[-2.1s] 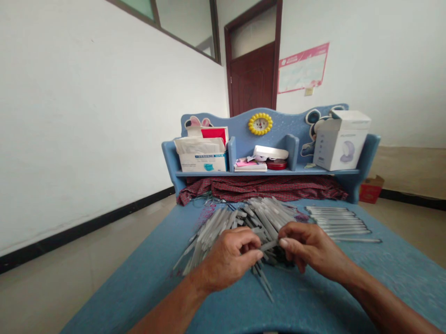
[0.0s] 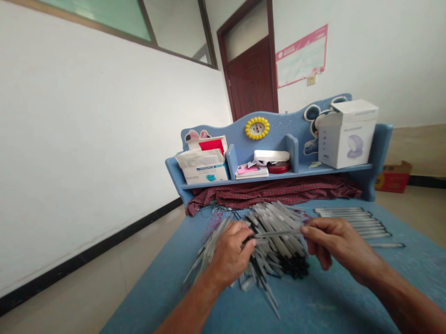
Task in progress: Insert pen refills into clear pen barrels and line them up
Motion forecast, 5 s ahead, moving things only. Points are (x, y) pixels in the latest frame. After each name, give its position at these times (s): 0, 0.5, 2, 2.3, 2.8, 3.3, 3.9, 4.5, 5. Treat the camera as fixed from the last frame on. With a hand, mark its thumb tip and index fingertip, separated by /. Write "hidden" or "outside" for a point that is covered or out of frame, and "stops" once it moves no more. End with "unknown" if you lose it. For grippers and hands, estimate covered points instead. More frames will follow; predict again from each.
clear pen with black end cap: (276, 233) (278, 229) (265, 245) (263, 248) (263, 250) (264, 238) (269, 235) (352, 246) (358, 243)
left hand: (254, 240)/(258, 239) (258, 238)/(260, 237) (246, 245)/(244, 243) (244, 246)/(240, 246) (245, 248)/(241, 251) (248, 238)/(245, 242) (252, 235)/(249, 235) (257, 247)/(257, 245) (255, 246)/(256, 246)
right hand: (297, 230)/(311, 250) (302, 226)/(314, 246) (290, 251)/(304, 272) (286, 253)/(300, 275) (285, 252)/(301, 278) (286, 239)/(296, 259) (287, 238)/(283, 234) (376, 248)/(373, 254) (378, 240)/(370, 245)

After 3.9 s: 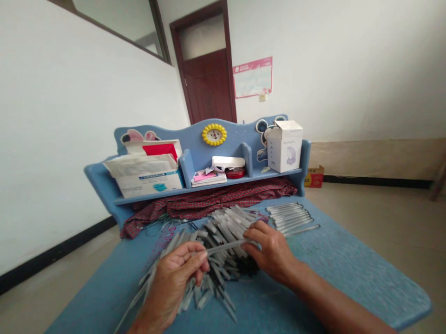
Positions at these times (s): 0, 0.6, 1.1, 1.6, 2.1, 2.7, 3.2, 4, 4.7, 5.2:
clear pen with black end cap: (226, 247) (293, 239) (297, 235) (304, 233) stops
thin black pen refill: hidden hidden hidden hidden hidden hidden hidden (225, 270) (224, 242) (233, 233)
left hand: (208, 252)/(206, 252) (214, 263)/(215, 261) (212, 262)/(213, 262) (211, 260)/(213, 262) (211, 261)/(212, 265) (211, 269)/(218, 253) (211, 269)/(219, 261) (199, 257)/(203, 249) stops
right hand: (243, 246)/(240, 242) (307, 237)/(306, 241) (308, 230)/(305, 235) (280, 248)/(283, 252) (248, 263)/(256, 261) (240, 256)/(245, 261) (258, 264)/(261, 270) (230, 270)/(235, 272) (241, 241)/(242, 246) (257, 226)/(262, 232)

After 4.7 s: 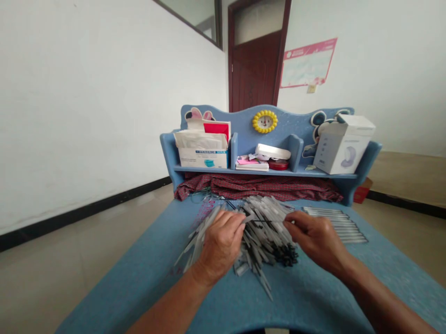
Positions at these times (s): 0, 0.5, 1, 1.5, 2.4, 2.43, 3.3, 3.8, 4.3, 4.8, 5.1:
clear pen barrel: (241, 221) (244, 220) (245, 222) (252, 230) (250, 229) (250, 229) (252, 233) (253, 234) (260, 238) stops
thin black pen refill: (268, 221) (281, 214) (281, 216) (291, 221) hidden hidden hidden hidden hidden hidden hidden
small black pen end cap: hidden hidden hidden hidden hidden hidden hidden (282, 252) (276, 227) (274, 227) (272, 229)
left hand: (244, 225)/(248, 220) (244, 226)/(248, 221) (245, 226)/(250, 223) (253, 233)/(256, 233) (256, 233)/(257, 228) (256, 232)/(256, 226) (259, 238)/(260, 235) (260, 239)/(260, 237) (263, 244)/(261, 242) stops
right hand: (286, 224)/(285, 230) (311, 214)/(312, 222) (310, 215)/(310, 221) (311, 215)/(315, 225) (284, 242)/(277, 241) (285, 244)/(281, 248) (293, 260)/(291, 266) (292, 258)/(289, 265) (277, 229)/(275, 227) (274, 229)/(272, 226) (274, 231)/(272, 228)

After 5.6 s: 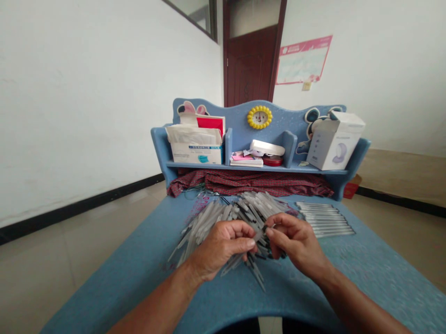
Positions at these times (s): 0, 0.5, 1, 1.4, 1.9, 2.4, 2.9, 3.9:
clear pen barrel: (254, 238) (257, 243) (256, 244) (257, 242) (258, 244) (260, 249) (260, 251) (264, 218)
small black pen end cap: (266, 227) (268, 236) (269, 237) (267, 236) hidden hidden hidden hidden
left hand: (258, 246)/(256, 242) (260, 251)/(258, 248) (259, 252)/(257, 250) (257, 250)/(256, 248) (259, 251)/(257, 249) (260, 257)/(259, 253) (260, 262)/(260, 255) (253, 232)/(252, 227)
right hand: (265, 230)/(265, 231) (273, 239)/(268, 242) (268, 238)/(269, 245) (267, 237)/(270, 245) (269, 236)/(279, 255) (267, 244)/(277, 258) (265, 245)/(278, 259) (283, 210)/(295, 229)

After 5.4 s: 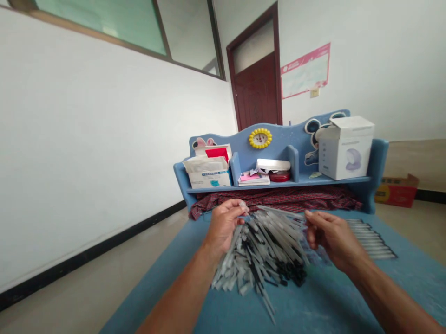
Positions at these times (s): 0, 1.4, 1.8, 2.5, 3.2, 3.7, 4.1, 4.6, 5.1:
clear pen barrel: (277, 211) (261, 234) (263, 237) (264, 231) (367, 264) (360, 260) (355, 259) (353, 254) (354, 253)
left hand: (249, 209)/(247, 208) (246, 220)/(244, 225) (249, 222)/(247, 227) (255, 222)/(252, 230) (268, 233)/(267, 238) (266, 233)/(266, 238) (266, 233)/(266, 237) (264, 232)/(262, 236) (262, 230)/(260, 234)
right hand: (304, 212)/(310, 227) (276, 245)/(284, 256) (280, 247)/(283, 258) (277, 246)/(278, 252) (386, 264)/(385, 271) (376, 257)/(373, 260) (362, 261)/(364, 266) (355, 266)/(359, 273) (357, 270)/(361, 277)

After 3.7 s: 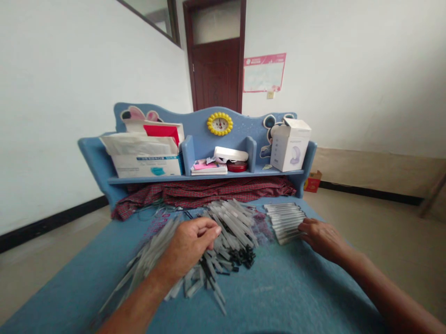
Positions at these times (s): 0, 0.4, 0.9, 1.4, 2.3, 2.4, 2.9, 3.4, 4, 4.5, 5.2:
clear pen barrel: hidden hidden hidden hidden hidden hidden hidden hidden hidden (203, 225) (215, 229)
thin black pen refill: hidden hidden hidden hidden hidden hidden hidden hidden (222, 233) (239, 214) (233, 221)
left hand: (222, 230)/(221, 235) (221, 229)/(220, 234) (220, 229)/(216, 233) (217, 227)/(214, 231) (218, 230)/(219, 236) (218, 230)/(220, 237) (220, 236)/(227, 225) (211, 229)/(213, 229) (204, 228)/(205, 229) (202, 229)/(206, 227) (214, 234)/(218, 234)
right hand: (305, 234)/(302, 237) (297, 240)/(297, 243) (292, 245)/(294, 249) (293, 248)/(295, 253) (275, 255)/(280, 261) (261, 253)/(267, 256) (250, 243)/(255, 253) (233, 248)/(233, 246) (235, 238)/(235, 245) (265, 206)/(267, 215) (253, 216)/(255, 227)

